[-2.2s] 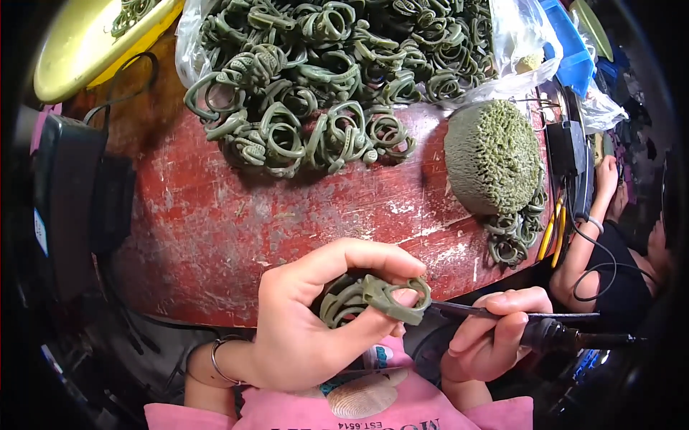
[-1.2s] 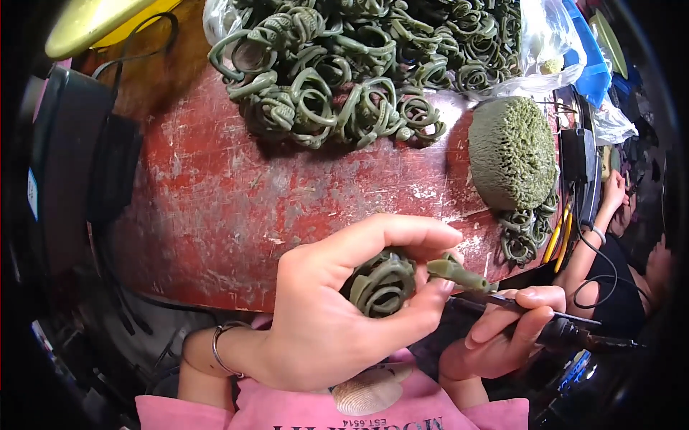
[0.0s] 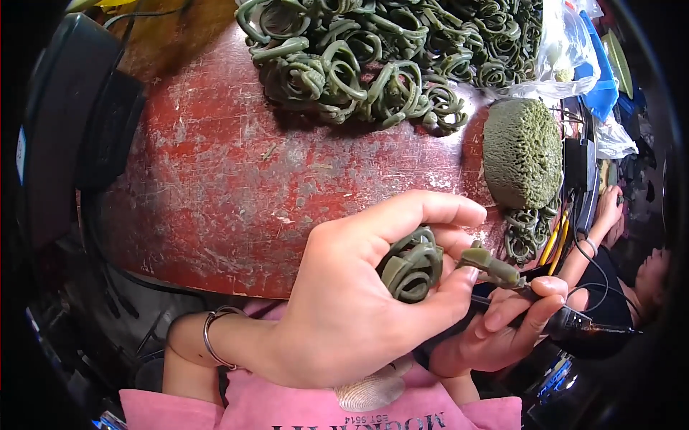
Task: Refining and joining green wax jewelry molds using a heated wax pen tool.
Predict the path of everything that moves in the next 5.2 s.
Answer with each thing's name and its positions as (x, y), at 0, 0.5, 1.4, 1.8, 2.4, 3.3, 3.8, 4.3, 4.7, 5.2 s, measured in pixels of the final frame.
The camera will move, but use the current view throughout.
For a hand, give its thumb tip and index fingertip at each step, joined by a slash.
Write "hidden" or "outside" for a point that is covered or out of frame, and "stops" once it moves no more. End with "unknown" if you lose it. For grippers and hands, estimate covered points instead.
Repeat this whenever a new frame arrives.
green wax ring mold: (491, 266) (489, 264) (485, 268) (464, 305) (476, 319) (487, 280) (482, 287) (481, 298) (485, 295) (486, 293)
bunch of green wax ring molds: (410, 266) (411, 264) (413, 269) (397, 296) (408, 312) (400, 319) (393, 324) (389, 330) (397, 329) (398, 328)
flat metal scraping blade: (544, 300) (545, 302) (542, 295) (533, 312) (533, 318) (533, 315) (537, 317) (537, 327) (539, 323) (538, 320)
black heated wax pen: (563, 321) (565, 323) (566, 320) (561, 332) (561, 339) (557, 342) stops
left hand: (461, 281)/(462, 215) (461, 279)/(462, 213) (460, 278)/(469, 223) (456, 296)/(460, 251) (457, 306)/(490, 260) (454, 293)/(479, 253) (451, 303)/(463, 271) (455, 316)/(472, 284) (458, 314)/(463, 282) (459, 312)/(462, 279)
right hand: (562, 305)/(527, 283) (565, 307)/(528, 293) (562, 300)/(527, 290) (557, 323)/(524, 298) (555, 326)/(520, 313) (546, 324)/(524, 317) (552, 324)/(530, 308) (549, 339)/(528, 315) (561, 332)/(537, 322) (560, 328)/(536, 317)

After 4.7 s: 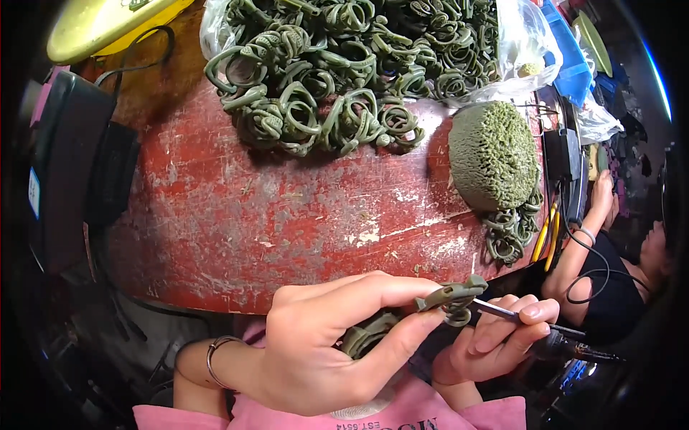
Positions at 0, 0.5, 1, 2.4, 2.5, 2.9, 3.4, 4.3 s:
bunch of green wax ring molds: (368, 334) (369, 333) (370, 332) (368, 315) (370, 316) (371, 318) (370, 314) (373, 313)
left hand: (426, 318)/(427, 287) (428, 316)/(426, 284) (428, 316)/(440, 284) (417, 304)/(423, 274) (418, 302)/(424, 273) (428, 304)/(423, 284) (429, 309)/(435, 284) (427, 309)/(424, 288)
right hand: (550, 327)/(523, 319) (549, 322)/(521, 314) (527, 314)/(502, 325) (539, 328)/(513, 310) (536, 327)/(513, 315) (533, 326)/(514, 317) (539, 335)/(515, 306) (527, 334)/(503, 304)

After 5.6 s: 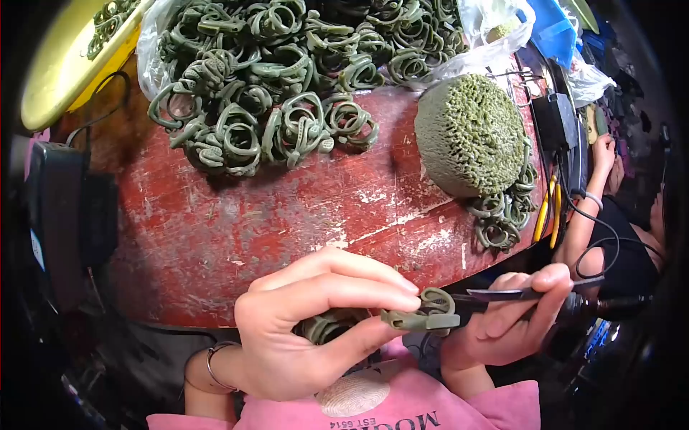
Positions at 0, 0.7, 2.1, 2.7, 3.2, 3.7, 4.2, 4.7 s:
green wax ring mold: (424, 315) (415, 306) (401, 293) (411, 292) (411, 287) (410, 285) (416, 293) (419, 308)
flat metal scraping blade: (535, 291) (512, 330) (512, 317) (505, 314) (507, 314) (513, 311) (517, 308) (538, 291)
black heated wax pen: (566, 306) (538, 353) (544, 342) (542, 335) (545, 336) (548, 334) (532, 331) (564, 309)
left hand: (405, 326)/(403, 302) (392, 329)/(379, 303) (388, 315)/(378, 299) (390, 318)/(366, 307) (392, 312)/(367, 300) (390, 310)/(366, 302) (393, 316)/(374, 300) (393, 321)/(390, 300)
right hand: (544, 285)/(530, 274) (533, 341)/(503, 329) (502, 305)/(504, 328) (534, 327)/(510, 305) (534, 325)/(510, 315) (542, 317)/(510, 329) (516, 327)/(483, 304) (535, 295)/(528, 283)

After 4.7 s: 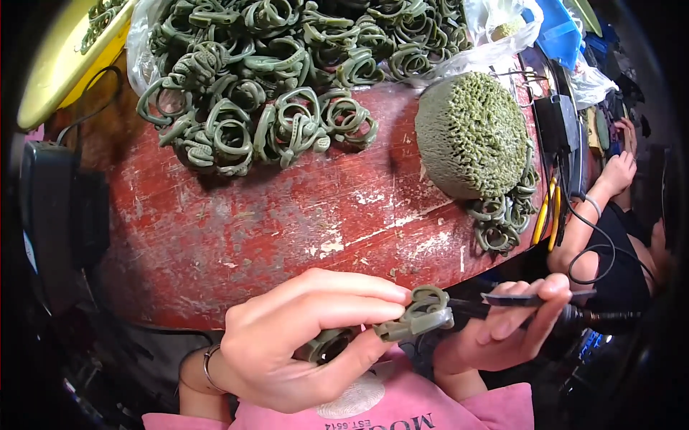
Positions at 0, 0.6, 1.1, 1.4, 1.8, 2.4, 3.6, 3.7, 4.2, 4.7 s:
green wax ring mold: (418, 316) (416, 309) (406, 292) (405, 286) (408, 282) (402, 279) (409, 276) (408, 276) (424, 303) (413, 358)
bunch of green wax ring molds: (326, 344) (325, 343) (326, 323) (325, 315) (328, 312) (324, 305) (331, 301) (330, 301) (337, 317) (307, 376)
flat metal scraping blade: (538, 299) (528, 328) (518, 328) (520, 330) (529, 334) (526, 345) (523, 348) (523, 348) (568, 308) (560, 328)
black heated wax pen: (564, 318) (559, 352) (537, 362) (537, 365) (532, 368) (518, 376) (517, 377) (517, 377) (577, 335) (580, 339)
left hand: (391, 329)/(389, 308) (388, 319)/(384, 307) (376, 305)/(376, 288) (374, 299)/(378, 282) (367, 296)/(381, 276) (371, 293)/(377, 277) (378, 292)/(381, 278) (377, 292)/(380, 277) (391, 303)/(395, 295) (380, 361)/(387, 348)
right hand: (535, 303)/(529, 291) (557, 340)/(519, 326) (530, 335)/(493, 317) (517, 336)/(494, 315) (501, 325)/(485, 313) (476, 336)/(465, 316) (492, 349)/(474, 315) (492, 350)/(474, 315) (571, 302)/(532, 288) (601, 318)/(564, 321)

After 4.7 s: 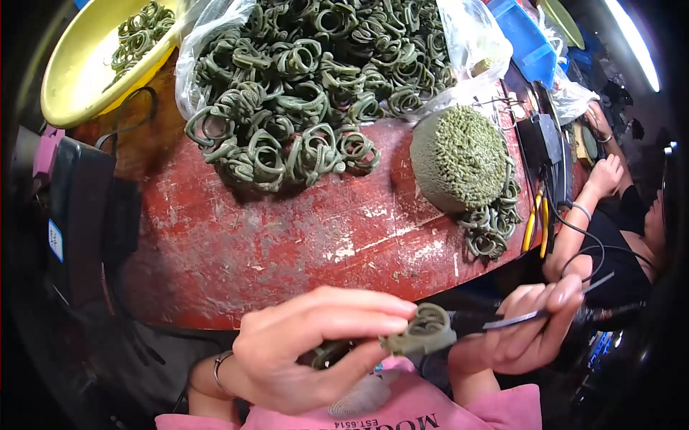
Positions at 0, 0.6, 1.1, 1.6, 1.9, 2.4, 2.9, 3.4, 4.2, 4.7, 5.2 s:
green wax ring mold: (420, 332) (414, 328) (401, 291) (399, 284) (399, 284) (399, 286) (401, 286) (408, 291) (415, 291) (415, 294) (414, 298)
bunch of green wax ring molds: (331, 354) (325, 359) (326, 331) (328, 323) (328, 319) (325, 330) (330, 333) (334, 326) (339, 330) (338, 331) (332, 330)
flat metal scraping blade: (549, 310) (524, 323) (510, 311) (506, 307) (501, 305) (511, 297) (510, 297) (510, 278) (508, 262) (510, 268) (512, 280)
black heated wax pen: (571, 317) (555, 334) (537, 335) (525, 336) (525, 332) (547, 312) (542, 321) (540, 300) (540, 270) (541, 276) (534, 296)
left hand: (392, 340)/(398, 321) (390, 347)/(381, 326) (376, 311)/(375, 283) (371, 300)/(371, 281) (374, 302)/(373, 281) (379, 315)/(363, 298) (384, 316)/(365, 302) (388, 324)/(371, 304) (400, 318)/(380, 299) (395, 317)/(377, 297) (390, 321)/(376, 299)
right hand: (587, 296)/(552, 303) (558, 314)/(519, 322) (525, 317)/(490, 310) (500, 304)/(475, 301) (506, 307)/(480, 302) (550, 292)/(513, 292) (544, 300)/(513, 286) (538, 275)/(505, 272) (535, 248)/(502, 257) (535, 255)/(503, 263) (529, 281)/(498, 275)

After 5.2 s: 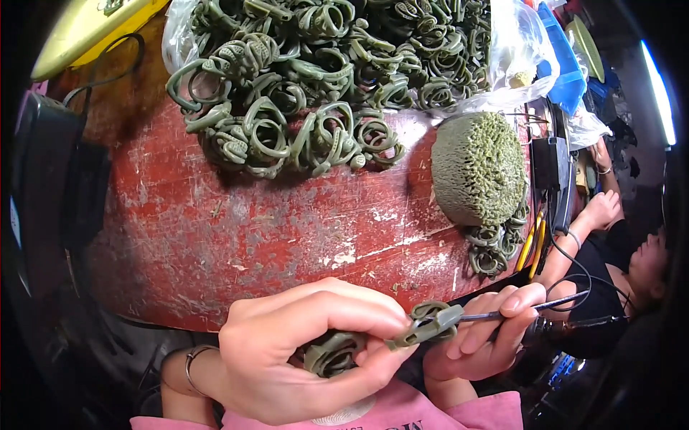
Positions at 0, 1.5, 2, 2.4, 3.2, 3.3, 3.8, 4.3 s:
green wax ring mold: (428, 325) (435, 318) (434, 324) (448, 341) (425, 331) (430, 344) (435, 362) (440, 362)
bunch of green wax ring molds: (331, 354) (339, 339) (342, 334) (356, 345) (333, 348) (338, 351) (343, 348) (356, 356)
flat metal scraping blade: (521, 310) (520, 313) (518, 320) (509, 308) (530, 316) (533, 316) (543, 317) (546, 329)
black heated wax pen: (540, 329) (547, 331) (543, 337) (526, 330) (563, 337) (564, 334) (554, 332) (557, 350)
left hand: (396, 346)/(387, 324) (401, 334)/(394, 314) (408, 336)/(396, 313) (416, 346)/(419, 325) (396, 351)/(392, 327) (397, 353)/(396, 330) (392, 358)/(404, 343) (406, 357)/(412, 344)
right hand: (540, 314)/(506, 302) (547, 318)/(510, 318) (532, 335)/(502, 311) (508, 317)/(470, 301) (572, 321)/(536, 309) (575, 321)/(534, 309) (543, 337)/(506, 334) (547, 349)/(501, 347)

